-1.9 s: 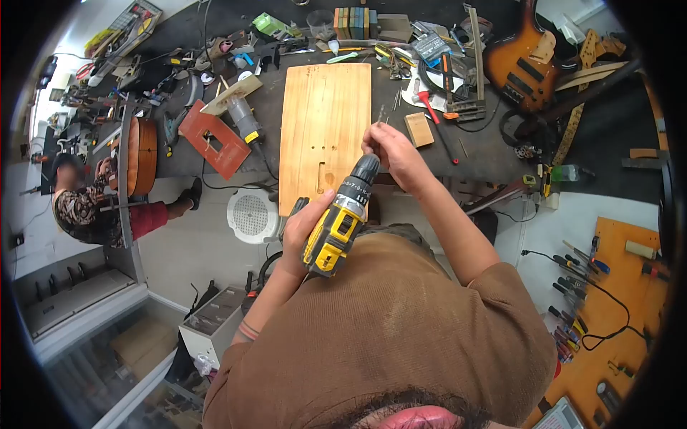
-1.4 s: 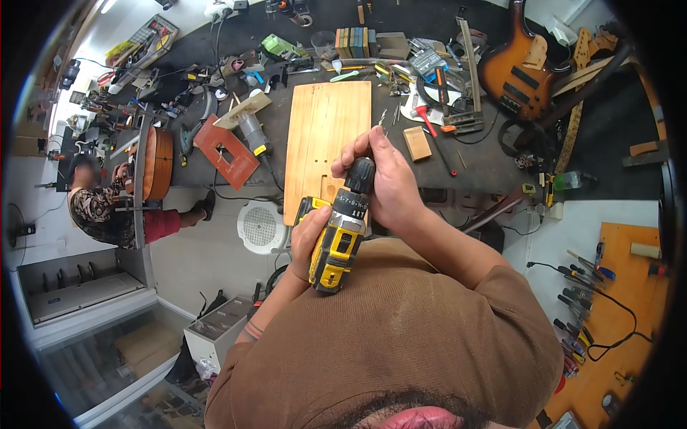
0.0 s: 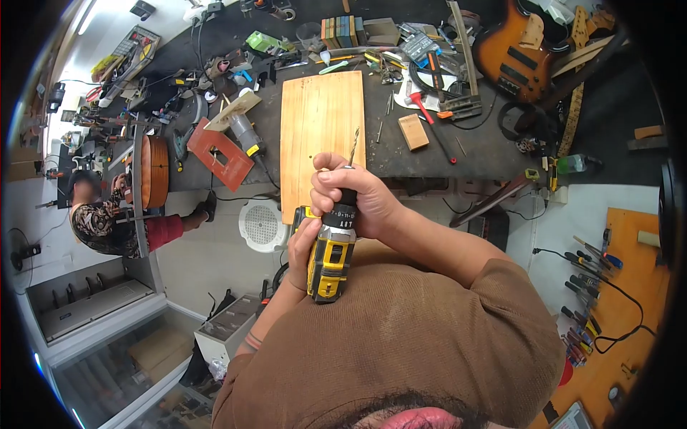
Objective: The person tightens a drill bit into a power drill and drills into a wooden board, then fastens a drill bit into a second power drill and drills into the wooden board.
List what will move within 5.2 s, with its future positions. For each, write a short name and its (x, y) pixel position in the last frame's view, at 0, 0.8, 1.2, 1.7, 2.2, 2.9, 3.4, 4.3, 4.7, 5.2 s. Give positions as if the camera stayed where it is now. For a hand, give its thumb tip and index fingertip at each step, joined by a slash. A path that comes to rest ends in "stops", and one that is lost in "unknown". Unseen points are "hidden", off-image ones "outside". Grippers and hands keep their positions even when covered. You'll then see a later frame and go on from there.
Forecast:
yellow and black cordless drill: (333, 252) (217, 221) (256, 186) (286, 196) (296, 195) (305, 185) stops
metal drill bit: (354, 148) (245, 140) (291, 160) (316, 175) (322, 175) (330, 175) stops
black and yellow drill battery: (303, 218) (261, 243) (244, 225) hidden hidden hidden hidden hidden hidden hidden
left hand: (320, 231)/(325, 215) (242, 223)/(242, 213) (265, 197)/(264, 193) (289, 206)/(292, 184) (297, 206)/(301, 183) (304, 200)/(310, 177) (307, 201)/(314, 176) stops
right hand: (325, 173)/(317, 166) (354, 189)/(369, 185) (350, 205)/(357, 206) (356, 224)/(363, 224) (359, 222)/(364, 221) (361, 226)/(365, 227) stops

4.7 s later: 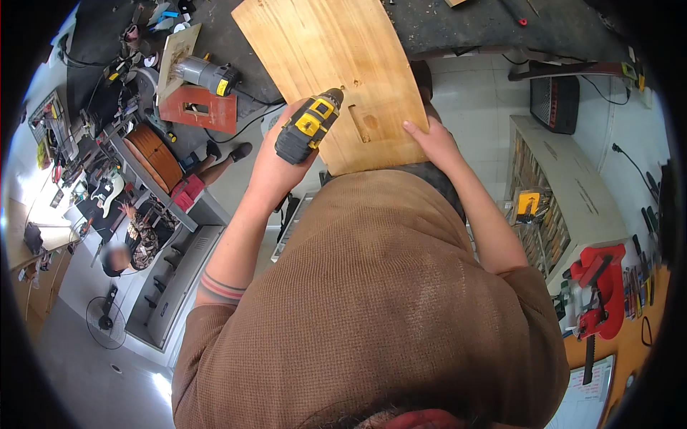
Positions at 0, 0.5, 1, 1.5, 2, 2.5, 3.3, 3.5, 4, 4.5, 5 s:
yellow and black cordless drill: (309, 125) (308, 123) (308, 124) (307, 123) (308, 123) (307, 124) (308, 124) (299, 121) (308, 137) (215, 167) (180, 235)
metal drill bit: (341, 89) (341, 88) (342, 88) (344, 87) (346, 88) (346, 88) (346, 87) (344, 87) (346, 89) (306, 76) (152, 149)
black and yellow drill battery: hidden hidden hidden hidden hidden hidden (214, 111) (299, 193) (224, 124) (243, 189) (268, 253)
left hand: (315, 141)/(314, 107) (315, 141)/(314, 105) (317, 145)/(312, 108) (317, 143)/(311, 106) (316, 146)/(308, 118) (315, 144)/(302, 102) (290, 129)/(311, 84) (320, 158)/(317, 132) (299, 140)/(325, 102) (234, 191)/(214, 134) (211, 242)/(208, 208)
right hand: (404, 123)/(415, 124) (404, 124)/(415, 124) (404, 123)/(416, 125) (406, 123)/(416, 124) (408, 124)/(420, 125) (408, 124)/(420, 125) (407, 124)/(420, 124) (407, 124)/(420, 124) (406, 124)/(418, 125) (404, 120)/(416, 119) (383, 109)/(387, 84)

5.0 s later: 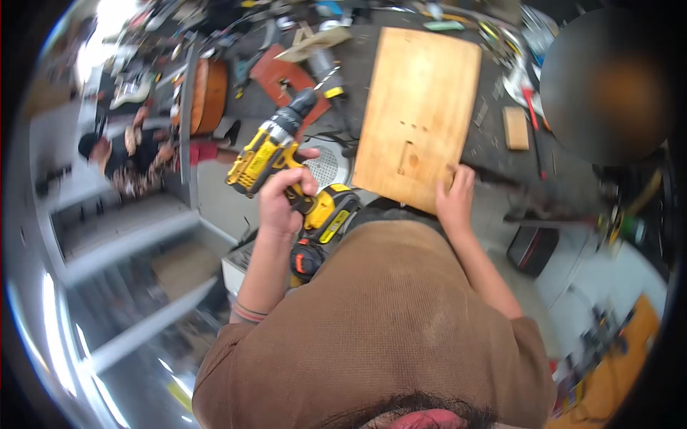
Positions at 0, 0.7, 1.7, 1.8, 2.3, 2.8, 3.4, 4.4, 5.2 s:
yellow and black cordless drill: (270, 148) (168, 321) (184, 298) (177, 284) (147, 264) (133, 211) (132, 123) (124, 113) (124, 113)
metal drill bit: (327, 77) (205, 185) (209, 272) (201, 259) (169, 225) (147, 199) (152, 98) stops
black and yellow drill battery: (334, 214) (240, 263) (216, 243) (216, 230) (188, 210) (167, 176) (157, 96) (139, 111) (136, 109)
left hand: (297, 173)/(312, 150) (225, 285)/(194, 266) (206, 285)/(206, 292) (197, 273)/(198, 279) (163, 259)/(164, 261) (148, 215)/(142, 207) (145, 124)/(144, 113) (137, 112)/(141, 110) (134, 113)/(138, 109)
right hand: (440, 180)/(452, 167) (263, 220)/(265, 221) (210, 248)/(218, 243) (212, 235)/(218, 230) (188, 214)/(187, 209) (161, 177)/(167, 171) (152, 93)/(158, 87) (159, 72)/(162, 69) (152, 78)/(155, 78)

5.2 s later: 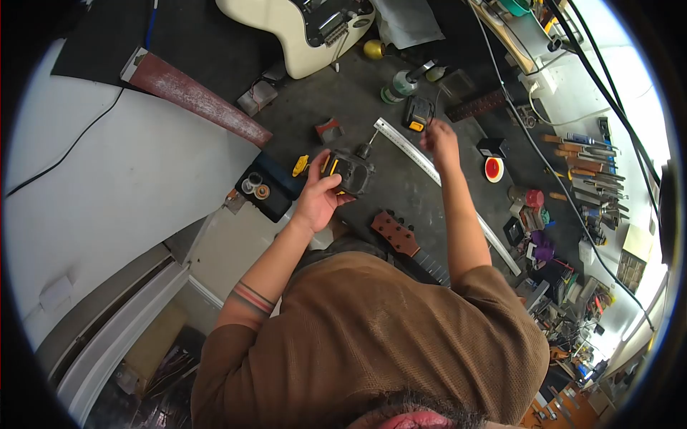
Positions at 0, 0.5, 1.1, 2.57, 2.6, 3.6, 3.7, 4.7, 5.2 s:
yellow and black cordless drill: (322, 168) (322, 168) (322, 168) (280, 224) (267, 229) outside outside outside outside
metal drill bit: (374, 137) (374, 137) (374, 137) (380, 205) (375, 204) outside outside outside outside
black and yellow drill battery: (348, 172) (374, 172) (394, 173) hidden hidden hidden hidden hidden hidden
black and yellow drill battery: (418, 113) (418, 113) (418, 113) (442, 143) (447, 152) outside outside outside outside
black battery charger with cord: (430, 139) (397, 174) (403, 189) hidden hidden hidden hidden hidden hidden
left hand: (335, 177)/(331, 152) (380, 183)/(364, 152) (395, 197)/(381, 177) (289, 259)/(303, 233) (277, 263)/(295, 240) outside outside outside outside
right hand: (430, 124)/(425, 124) (408, 169)/(408, 168) (413, 177)/(400, 176) (449, 154)/(460, 138) (457, 165)/(463, 144) outside outside outside outside

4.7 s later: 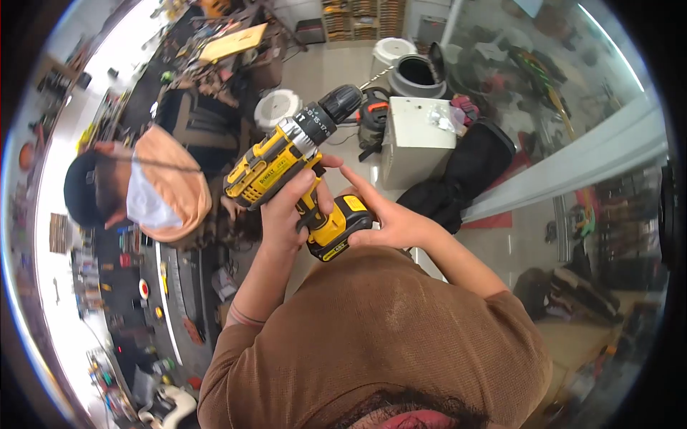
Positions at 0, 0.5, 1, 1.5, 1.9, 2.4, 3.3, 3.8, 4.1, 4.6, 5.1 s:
yellow and black cordless drill: (286, 156) (323, 26) outside outside (273, 6) (233, 23) (231, 31) stops
metal drill bit: (376, 77) outside outside outside outside (233, 18) (236, 25) stops
black and yellow drill battery: (341, 228) (355, 43) outside outside (261, 11) (241, 16) (237, 22) (234, 27) stops
left hand: (309, 173)/(323, 158) (344, 36)/(346, 38) outside outside (276, 10)/(272, 5) (239, 20)/(229, 23) (236, 24)/(233, 27) stops
right hand: (351, 245)/(343, 168) (389, 150)/(388, 144) (419, 96)/(419, 93) (380, 65)/(382, 68) (335, 25)/(338, 25) (256, 32)/(261, 38) (270, 31)/(271, 38) stops

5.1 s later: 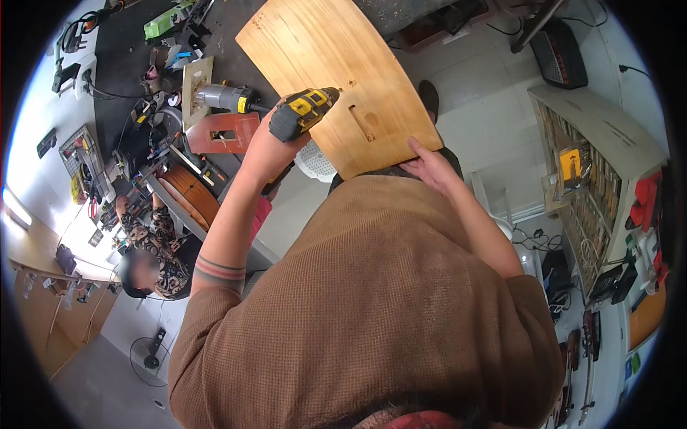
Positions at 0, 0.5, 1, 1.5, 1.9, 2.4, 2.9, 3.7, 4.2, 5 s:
black and yellow drill battery: (279, 175) (278, 177) (279, 176) (281, 176) (282, 178) (285, 175) (283, 175) (223, 105) (284, 175) (286, 169)
left hand: (307, 131)/(308, 108) (308, 129)/(309, 111) (305, 135)/(309, 106) (307, 135)/(312, 105) (308, 133)/(314, 105) (318, 128)/(314, 116) (313, 131)/(310, 118) (279, 115)/(298, 89) (307, 140)/(313, 114) (303, 135)/(301, 111)

